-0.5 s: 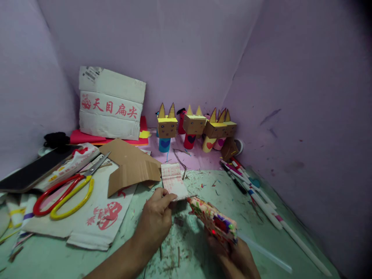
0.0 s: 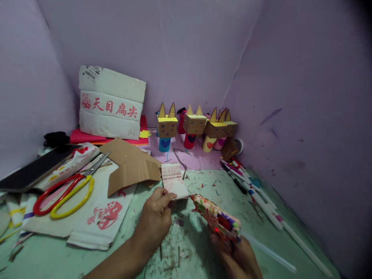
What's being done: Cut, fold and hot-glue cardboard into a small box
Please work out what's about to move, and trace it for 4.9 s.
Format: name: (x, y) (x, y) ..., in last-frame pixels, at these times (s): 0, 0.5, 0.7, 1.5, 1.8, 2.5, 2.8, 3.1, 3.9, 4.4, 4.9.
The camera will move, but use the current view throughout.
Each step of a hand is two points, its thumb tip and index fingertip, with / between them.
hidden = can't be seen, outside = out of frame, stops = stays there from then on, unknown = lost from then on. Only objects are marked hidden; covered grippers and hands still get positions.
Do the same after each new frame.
floral-patterned hot glue gun: (219, 217) (217, 218) (225, 184) (217, 177) (212, 175) (213, 178) stops
folded cardboard strip with white printed side: (174, 186) (174, 186) (176, 188) (175, 191) (175, 193) (175, 195) (174, 193) (180, 204) (183, 212) stops
creased brown cardboard piece: (135, 174) (135, 174) (135, 174) (135, 174) (135, 174) (135, 174) (136, 166) (185, 163) (180, 184) (180, 188) (179, 189)
left hand: (169, 201)/(179, 200) (172, 201)/(182, 204) (172, 206)/(180, 213) (172, 210)/(166, 223) (170, 213)/(168, 226) (170, 215)/(178, 217) (169, 210)/(173, 215) (169, 205)/(171, 216) (177, 214)/(177, 222) (175, 213)/(173, 226) (176, 214)/(168, 232)
right hand: (213, 231)/(202, 223) (214, 234)/(206, 225) (223, 192)/(222, 202) (215, 178)/(214, 186) (210, 180)/(219, 193) (139, 189)/(128, 160) (142, 178)/(128, 152) (186, 153)/(181, 151) (184, 165)/(184, 176) (181, 170)/(184, 180) (179, 172)/(182, 182)

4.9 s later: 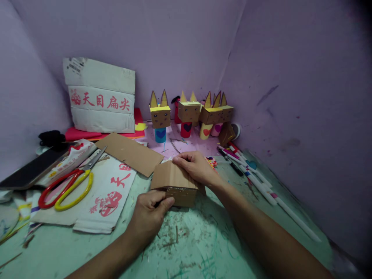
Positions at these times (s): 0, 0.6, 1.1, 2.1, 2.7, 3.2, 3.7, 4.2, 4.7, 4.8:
folded cardboard strip with white printed side: (181, 197) (181, 197) (180, 201) (182, 208) (184, 202) stops
creased brown cardboard piece: (176, 177) (174, 178) (173, 183) (175, 182) (174, 183) (174, 186) (175, 186) (176, 185) (178, 187) (179, 187)
left hand: (172, 198)/(165, 214) (171, 198)/(162, 215) (167, 201)/(168, 213) (169, 221)/(178, 221) (175, 205)/(166, 223) (170, 205)/(164, 220) (172, 208)/(162, 221) (172, 202)/(178, 184) (174, 200)/(179, 186) (175, 200)/(178, 187)
right hand: (173, 160)/(177, 169) (172, 162)/(174, 169) (172, 166)/(173, 174) (175, 165)/(176, 173) (174, 166)/(177, 175) (172, 170)/(173, 178) stops

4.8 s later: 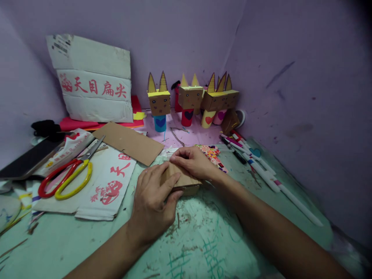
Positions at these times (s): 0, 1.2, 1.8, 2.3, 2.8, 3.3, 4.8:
folded cardboard strip with white printed side: (188, 190) (188, 192) (181, 184) (181, 183) (171, 179) (174, 180) (170, 184)
creased brown cardboard piece: (180, 176) (185, 178) (179, 170) (176, 166) (163, 157) (165, 157) (164, 163)
left hand: (176, 188)/(179, 175) (182, 193)/(176, 168) (174, 171)/(168, 159) (168, 164)/(164, 155) (157, 160)/(158, 160) (161, 160)/(161, 158) (161, 162)/(162, 162)
right hand: (171, 160)/(172, 165) (197, 205)/(185, 166) (196, 177)/(205, 165) (188, 176)/(189, 175) (173, 173)/(177, 176) (175, 170)/(180, 172) (174, 178)/(180, 182)

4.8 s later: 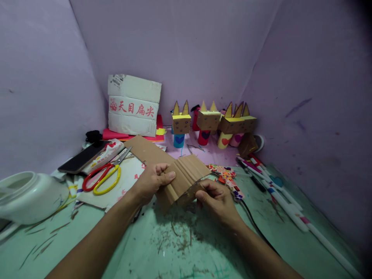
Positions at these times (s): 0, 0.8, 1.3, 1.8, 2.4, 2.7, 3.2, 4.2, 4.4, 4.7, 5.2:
folded cardboard strip with white printed side: (188, 196) (188, 200) (189, 202) (189, 203) (190, 176) (193, 174) (188, 171) (185, 175) (185, 173) (184, 173) (183, 176)
creased brown cardboard piece: (184, 177) (185, 179) (187, 180) (187, 180) (196, 201) (198, 198) (192, 201) (188, 196) (188, 192) (187, 192) (185, 192)
left hand: (184, 176)/(182, 176) (185, 179)/(183, 178) (188, 185)/(184, 179) (188, 185)/(184, 179) (199, 201)/(195, 199) (201, 195)/(203, 194) (197, 191)/(200, 186) (181, 222)/(176, 179) (186, 213)/(176, 176) (173, 177)/(177, 175) (184, 188)/(183, 165)
right hand: (192, 192)/(197, 196) (192, 191)/(198, 196) (193, 191)/(199, 197) (192, 190)/(199, 196) (209, 215)/(210, 220) (211, 213)/(212, 221) (207, 216)/(204, 177) (197, 221)/(197, 189) (197, 215)/(196, 186) (194, 211)/(193, 185) (189, 213)/(193, 176)

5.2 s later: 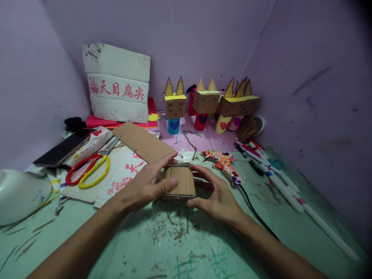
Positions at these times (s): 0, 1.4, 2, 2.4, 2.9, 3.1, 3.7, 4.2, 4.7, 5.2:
folded cardboard strip with white printed side: (178, 165) (178, 168) (179, 204) (179, 203) (179, 205) (179, 205) (181, 206) (182, 205) (180, 198) (168, 163)
creased brown cardboard piece: (180, 181) (178, 185) (178, 186) (178, 186) (178, 187) (178, 186) (179, 187) (180, 186) (179, 180) (167, 179)
left hand: (178, 179)/(178, 153) (178, 208)/(168, 165) (178, 206)/(169, 167) (180, 205)/(169, 168) (182, 207)/(171, 167) (180, 209)/(171, 167) (177, 209)/(173, 169) (177, 207)/(173, 167) (176, 197)/(171, 162) (162, 168)/(168, 162)
right hand: (185, 203)/(189, 165) (179, 209)/(189, 164) (182, 208)/(185, 191) (183, 206)/(187, 199) (184, 209)/(188, 197) (185, 206)/(190, 195) (187, 207)/(191, 188) (183, 208)/(193, 166) (181, 200)/(188, 163) (179, 194)/(174, 155)

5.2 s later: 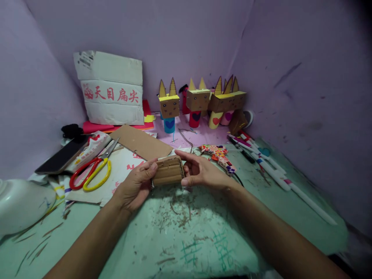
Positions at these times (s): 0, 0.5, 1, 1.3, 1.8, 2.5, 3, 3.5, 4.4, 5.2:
folded cardboard strip with white printed side: (167, 159) (170, 161) (176, 185) (177, 188) (177, 189) (176, 194) (176, 195) (176, 195) (175, 176) (178, 172)
creased brown cardboard piece: (167, 173) (171, 177) (175, 172) (175, 173) (175, 174) (174, 178) (174, 179) (173, 179) (178, 162) (166, 167)
left hand: (162, 163)/(167, 158) (162, 161)/(158, 154) (174, 189)/(159, 155) (174, 190)/(163, 155) (173, 193)/(159, 156) (175, 194)/(165, 164) (174, 194)/(166, 165) (174, 194)/(167, 165) (164, 172)/(155, 157) (174, 187)/(160, 154)
right hand: (180, 185)/(172, 151) (179, 188)/(173, 152) (176, 193)/(176, 153) (177, 194)/(176, 153) (180, 196)/(176, 159) (175, 194)/(178, 161) (175, 194)/(177, 164) (176, 193)/(176, 165) (177, 178)/(189, 157) (181, 182)/(176, 182)

